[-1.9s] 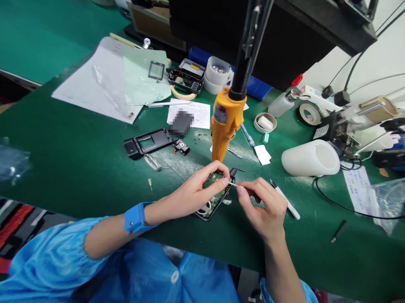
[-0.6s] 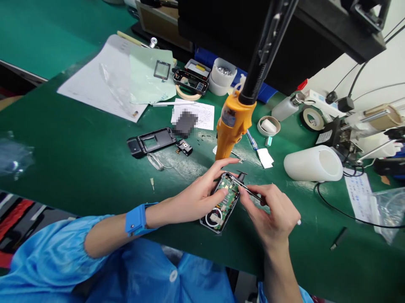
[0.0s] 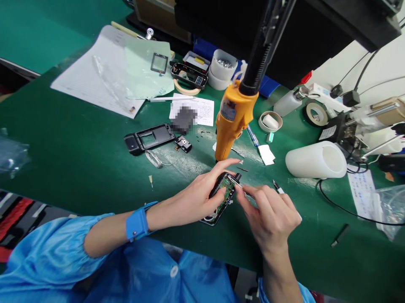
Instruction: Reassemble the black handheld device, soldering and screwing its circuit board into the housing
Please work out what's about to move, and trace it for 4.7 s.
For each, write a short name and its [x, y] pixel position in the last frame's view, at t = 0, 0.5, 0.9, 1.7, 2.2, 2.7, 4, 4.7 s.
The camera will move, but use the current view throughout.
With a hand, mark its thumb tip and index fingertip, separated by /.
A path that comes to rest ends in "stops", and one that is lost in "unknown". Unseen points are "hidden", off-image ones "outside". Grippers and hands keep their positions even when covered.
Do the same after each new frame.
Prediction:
metal tweezers: [247, 192] [246, 195] [253, 199] [271, 194] [266, 213] [256, 222] [258, 214] [255, 214]
left hand: [224, 188]/[240, 161] [222, 187]/[240, 162] [227, 179]/[236, 161] [228, 181]/[237, 160] [227, 181]/[237, 162] stops
right hand: [239, 185]/[244, 193] [237, 185]/[243, 194] [239, 186]/[245, 192] [269, 191]/[269, 188] [250, 199]/[249, 199] [241, 204]/[239, 199] [244, 201]/[244, 201] [242, 201]/[242, 198]

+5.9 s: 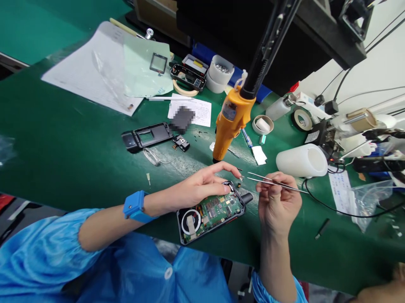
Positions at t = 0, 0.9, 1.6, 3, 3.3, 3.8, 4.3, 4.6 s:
black handheld device with exposed circuit board: [211, 212] [212, 206] [218, 203] stops
metal tweezers: [278, 183] [284, 198] [260, 208] [256, 210] [254, 210] [254, 208] [260, 205] [258, 206]
left hand: [238, 193]/[239, 180] [233, 187]/[236, 175] [228, 186]/[235, 180] [228, 184]/[233, 182] [228, 184]/[232, 182] stops
right hand: [270, 182]/[269, 181] [270, 185]/[275, 193] [237, 192]/[239, 195] [231, 194]/[235, 198] [230, 194]/[232, 197] [230, 194]/[233, 195] [239, 191]/[243, 194] [236, 191]/[240, 194]

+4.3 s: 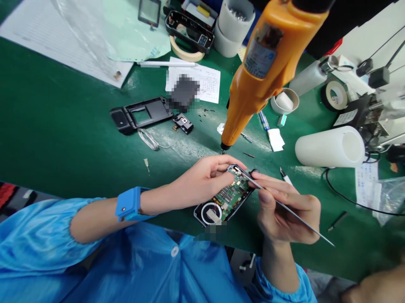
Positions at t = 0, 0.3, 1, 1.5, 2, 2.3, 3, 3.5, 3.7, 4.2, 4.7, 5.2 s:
black handheld device with exposed circuit board: [225, 197] [224, 196] [223, 196] [221, 195] [220, 193] [221, 193] [221, 194] [222, 194] [221, 193] [221, 191] [220, 190] [223, 193]
metal tweezers: [285, 206] [281, 206] [278, 208] [270, 213] [275, 217] [278, 212] [275, 210] [279, 209] [281, 208] [286, 210] [279, 206] [277, 196]
left hand: [238, 181]/[248, 173] [237, 178]/[248, 172] [239, 178]/[246, 172] [237, 175]/[244, 172] [237, 173]/[244, 171] [236, 175]/[247, 169] [238, 175]/[248, 168] [237, 176]/[249, 169] [237, 176]/[248, 168] [241, 171]/[244, 164] [239, 169]/[244, 163] [239, 174]/[245, 164]
right hand: [255, 186]/[261, 191] [252, 185]/[257, 189] [247, 186]/[251, 188] [242, 189]/[244, 192] [244, 193]/[250, 197] [246, 185]/[249, 191] [247, 183]/[252, 189] [251, 183]/[254, 191] [251, 184]/[257, 190] [257, 187]/[265, 194] [250, 184]/[257, 189] [251, 179]/[257, 184]

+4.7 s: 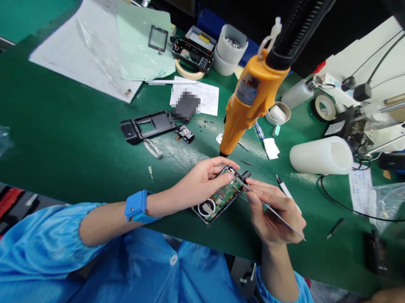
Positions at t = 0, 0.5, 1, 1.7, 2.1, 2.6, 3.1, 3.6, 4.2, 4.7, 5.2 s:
metal tweezers: [272, 210] [270, 200] [272, 199] [270, 197] [267, 195] [270, 197] [269, 197] [270, 199] [268, 203] [269, 208] [270, 204]
left hand: [236, 176]/[241, 170] [236, 180]/[242, 171] [238, 184]/[242, 171] [237, 185]/[243, 174] [237, 185]/[242, 173] [237, 186]/[241, 173] [236, 182]/[241, 173] [235, 181]/[241, 173] [234, 175]/[240, 174] [237, 177]/[240, 175] [237, 179]/[240, 174]

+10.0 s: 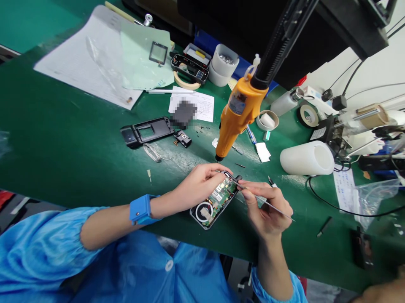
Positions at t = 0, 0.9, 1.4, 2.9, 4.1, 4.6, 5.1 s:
black handheld device with exposed circuit board: [215, 200] [215, 199] [215, 201] [215, 203] [215, 196] [181, 208] [168, 214]
metal tweezers: [262, 199] [259, 197] [258, 196] [259, 197] hidden hidden [219, 249]
left hand: [228, 176]/[234, 177] [226, 177]/[234, 176] [226, 179]/[232, 178] [228, 181]/[234, 183] [231, 177]/[235, 172] [203, 192]/[203, 181] [166, 192]/[183, 171]
right hand: [241, 188]/[244, 192] [239, 186]/[241, 190] [239, 185]/[240, 192] [240, 186]/[241, 192] [309, 241]/[280, 232] unknown

